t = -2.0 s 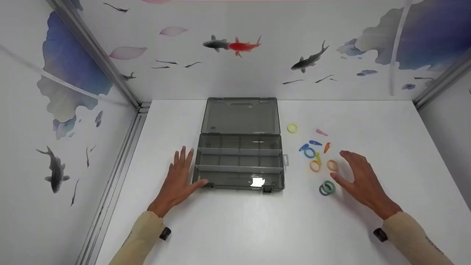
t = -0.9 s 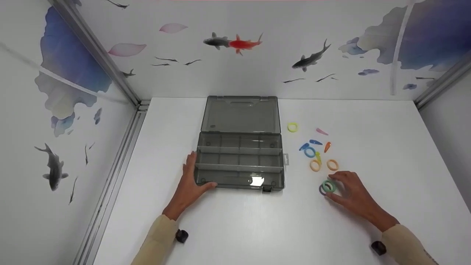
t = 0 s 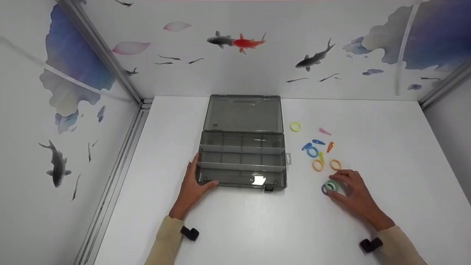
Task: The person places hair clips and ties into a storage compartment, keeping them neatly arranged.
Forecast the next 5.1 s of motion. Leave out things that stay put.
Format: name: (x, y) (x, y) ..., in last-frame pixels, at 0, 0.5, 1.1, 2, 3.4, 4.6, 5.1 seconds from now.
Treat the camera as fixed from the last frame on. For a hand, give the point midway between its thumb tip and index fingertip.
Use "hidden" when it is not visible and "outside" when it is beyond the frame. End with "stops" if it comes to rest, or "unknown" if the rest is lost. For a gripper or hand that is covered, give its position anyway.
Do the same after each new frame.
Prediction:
green hair tie: (331, 185) (333, 185) (331, 178) (315, 155) (281, 137) (256, 136) (245, 135)
right hand: (330, 186) (332, 187) (332, 180) (316, 158) (282, 140) (258, 139) (248, 138)

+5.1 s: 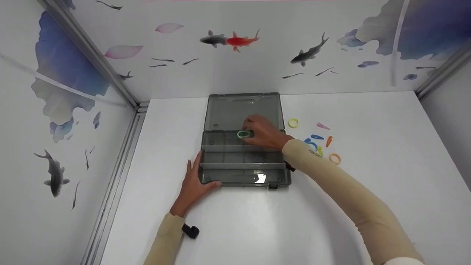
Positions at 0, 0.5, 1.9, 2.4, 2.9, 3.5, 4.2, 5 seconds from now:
green hair tie: (244, 134) (233, 137) (218, 137) (216, 137) (218, 142) stops
right hand: (246, 137) (237, 139) (221, 139) (218, 139) (219, 139) (238, 136) (274, 139) (314, 137)

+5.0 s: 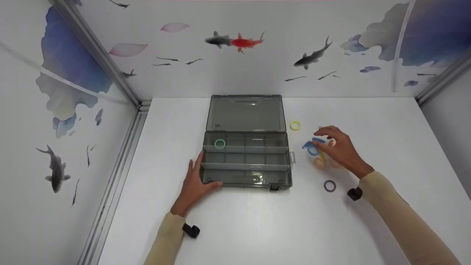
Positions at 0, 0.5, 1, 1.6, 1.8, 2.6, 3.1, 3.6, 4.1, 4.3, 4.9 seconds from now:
purple hair tie: (330, 185) (330, 185) (330, 185) (330, 185) (330, 186) (328, 183) (326, 178) (318, 162) (311, 156) (310, 155) (308, 147)
right hand: (315, 140) (324, 156) (327, 174) (331, 186) (331, 187) (328, 185) (327, 180) (318, 163) (312, 160) (311, 158) (310, 150)

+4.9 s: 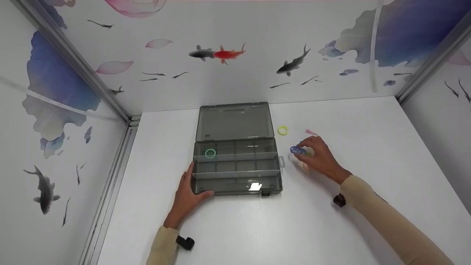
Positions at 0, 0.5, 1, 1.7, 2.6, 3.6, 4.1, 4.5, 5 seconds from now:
purple hair tie: (296, 150) (286, 142) (278, 140) (264, 141) (244, 145) (230, 146) (226, 148) (224, 148) (225, 153)
right hand: (299, 153) (289, 145) (280, 143) (268, 145) (248, 147) (232, 149) (229, 149) stops

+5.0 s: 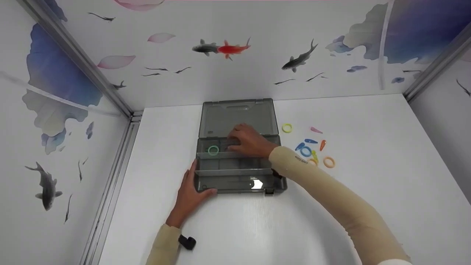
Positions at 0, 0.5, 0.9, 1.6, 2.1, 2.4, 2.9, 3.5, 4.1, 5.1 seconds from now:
yellow hair tie: (287, 128) (287, 128) (287, 128) (287, 128) (287, 128) (287, 128) (287, 127) (288, 128) (288, 128) (272, 139)
right hand: (232, 145) (246, 139) (258, 135) (281, 127) (290, 127) (292, 129) (291, 130) (292, 130) (292, 131) (277, 142)

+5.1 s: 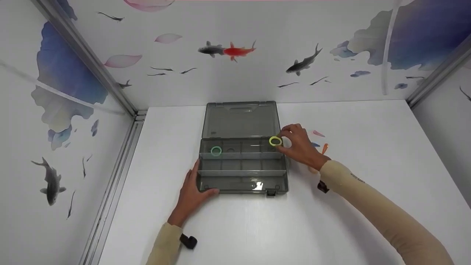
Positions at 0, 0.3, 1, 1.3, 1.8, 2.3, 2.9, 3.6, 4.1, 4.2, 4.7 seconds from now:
yellow hair tie: (275, 141) (268, 142) (255, 144) (251, 144) (245, 144) (243, 144) (242, 147) (245, 151) stops
right hand: (279, 144) (271, 145) (260, 146) (255, 146) (250, 147) (248, 147) (246, 146) (260, 145) (280, 138) (285, 138) (303, 141)

